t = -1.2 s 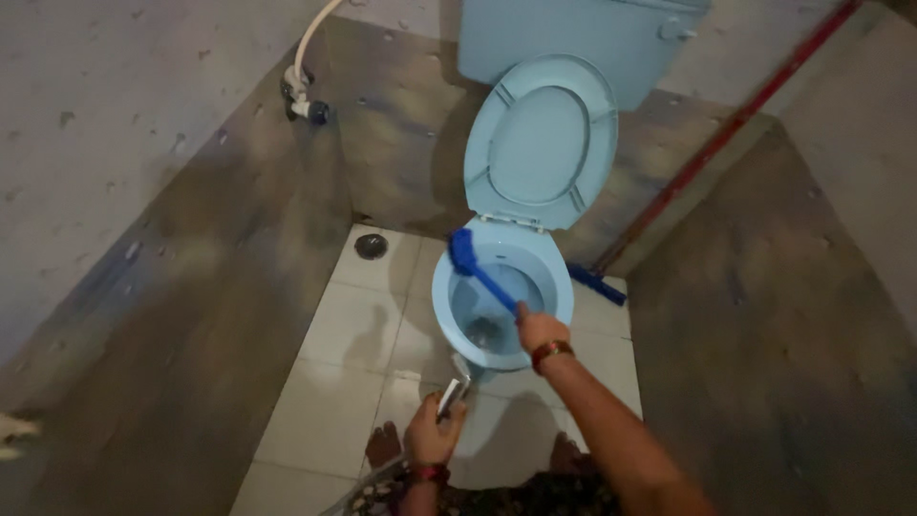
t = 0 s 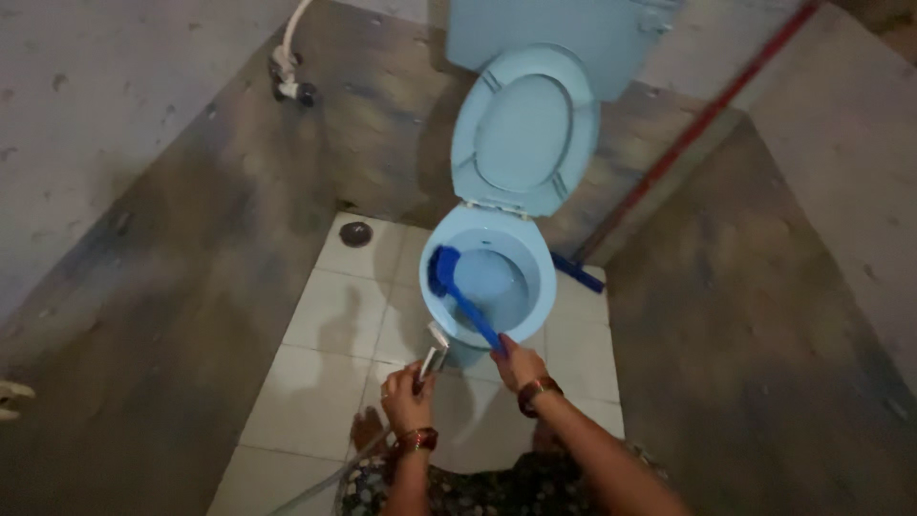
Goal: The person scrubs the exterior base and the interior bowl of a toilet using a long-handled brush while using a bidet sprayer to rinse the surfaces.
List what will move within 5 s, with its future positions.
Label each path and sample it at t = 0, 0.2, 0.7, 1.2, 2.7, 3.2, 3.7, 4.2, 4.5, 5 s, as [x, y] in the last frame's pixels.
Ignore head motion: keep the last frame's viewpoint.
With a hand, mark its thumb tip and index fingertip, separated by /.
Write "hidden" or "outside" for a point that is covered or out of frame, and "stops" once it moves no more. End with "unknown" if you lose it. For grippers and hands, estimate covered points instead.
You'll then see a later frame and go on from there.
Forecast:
blue toilet brush: [464, 302] [476, 271] [531, 322] [474, 285] [454, 273] [536, 360] [550, 270] [502, 265] [557, 312] [499, 371]
chrome bidet sprayer with hose: [430, 360] [435, 356] [432, 357] [436, 348] [431, 351] [435, 365] [451, 361] [445, 367] stops
right hand: [497, 353]/[503, 334] [501, 314]/[507, 303] [564, 360]/[569, 351] [503, 310]/[506, 310] [502, 316]/[493, 295] [598, 420]/[581, 386] [579, 318]/[575, 299] [544, 297]/[534, 284] [602, 349]/[594, 333] [557, 428]/[546, 395]

